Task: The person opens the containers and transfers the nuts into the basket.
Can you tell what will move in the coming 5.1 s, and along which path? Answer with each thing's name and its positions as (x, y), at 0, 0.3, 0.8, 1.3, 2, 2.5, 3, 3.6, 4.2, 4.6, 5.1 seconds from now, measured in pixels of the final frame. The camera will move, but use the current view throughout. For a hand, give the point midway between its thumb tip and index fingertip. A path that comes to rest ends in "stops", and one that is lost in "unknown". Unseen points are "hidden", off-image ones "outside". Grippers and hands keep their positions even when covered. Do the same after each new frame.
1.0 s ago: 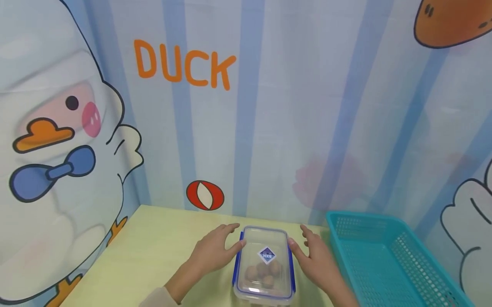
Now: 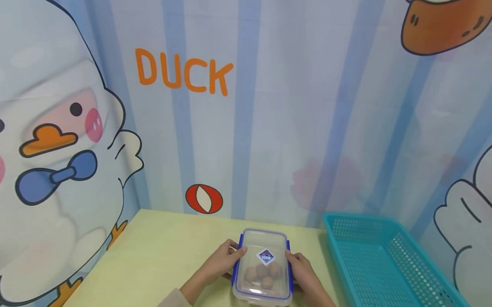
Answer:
clear plastic lid with blue rim: (264, 264) (263, 264) (263, 264) (264, 265) (264, 261) (263, 261) (263, 260) (265, 258) (265, 254) (262, 249) (246, 229)
left hand: (244, 241) (244, 243) (244, 243) (244, 244) (242, 241) (237, 237) (241, 248) (243, 245) (243, 241) (240, 234) (226, 217)
right hand: (283, 247) (282, 247) (282, 245) (286, 251) (279, 246) (282, 245) (283, 249) (284, 247) (284, 243) (281, 239) (268, 224)

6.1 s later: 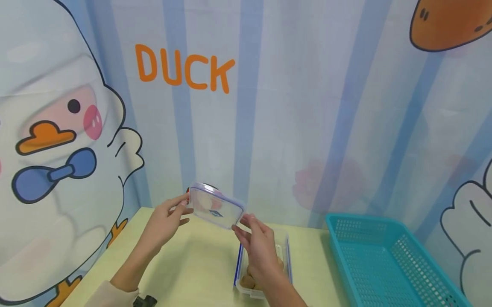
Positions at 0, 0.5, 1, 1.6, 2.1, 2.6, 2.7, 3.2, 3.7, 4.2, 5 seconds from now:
clear plastic lid with blue rim: (216, 207) (195, 224) (181, 240) (177, 254) (177, 258) stops
left hand: (192, 195) (178, 208) (164, 226) (162, 239) (163, 244) stops
right hand: (246, 210) (225, 220) (208, 234) (205, 249) (208, 260) (208, 260) (208, 260) (201, 259) (206, 249) (245, 238) (252, 259)

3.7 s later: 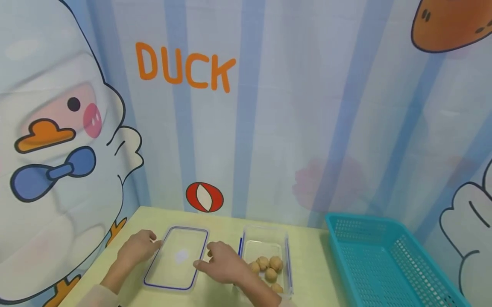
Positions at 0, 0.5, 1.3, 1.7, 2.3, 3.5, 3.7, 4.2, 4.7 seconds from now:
walnut: (254, 268) (254, 268) (254, 268) (250, 269) (252, 270) (304, 222) (323, 217) (349, 225) (344, 241)
right hand: (205, 249) (245, 238) (251, 259) (250, 262) (251, 264) (297, 218) (314, 212) (339, 219) (335, 233)

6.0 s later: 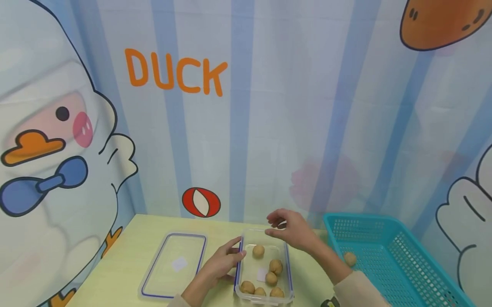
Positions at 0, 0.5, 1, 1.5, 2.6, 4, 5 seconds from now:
walnut: (258, 252) (258, 252) (258, 253) (259, 252) (298, 219) (345, 236) (363, 255)
right hand: (265, 220) (257, 240) (257, 245) (257, 245) (290, 214) (334, 229) (272, 226)

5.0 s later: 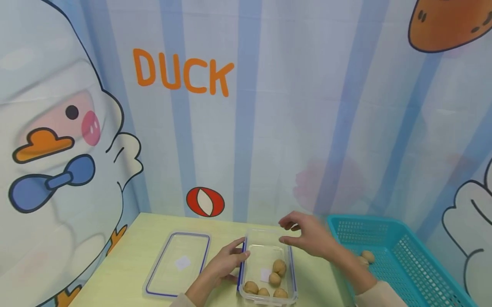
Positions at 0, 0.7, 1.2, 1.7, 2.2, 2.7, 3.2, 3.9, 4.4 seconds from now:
walnut: (280, 268) (280, 268) (278, 267) (279, 267) (275, 259) (290, 236) (329, 221) (349, 229) (348, 237)
right hand: (276, 226) (272, 251) (273, 257) (275, 259) (269, 252) (283, 231) (319, 216) (339, 223) (338, 229)

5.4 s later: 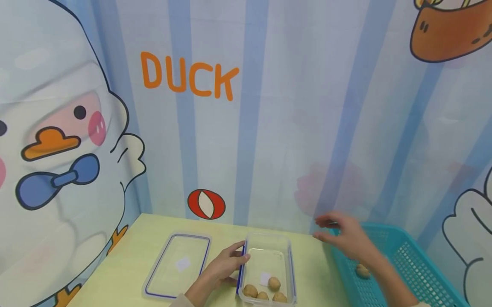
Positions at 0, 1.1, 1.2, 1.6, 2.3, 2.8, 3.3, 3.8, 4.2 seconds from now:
walnut: (274, 284) (274, 284) (274, 284) (274, 284) (274, 286) (275, 288) (273, 282) (284, 259) (320, 238)
right hand: (308, 220) (266, 265) (267, 267) (268, 272) (268, 275) (268, 276) (267, 270) (276, 251) (311, 230)

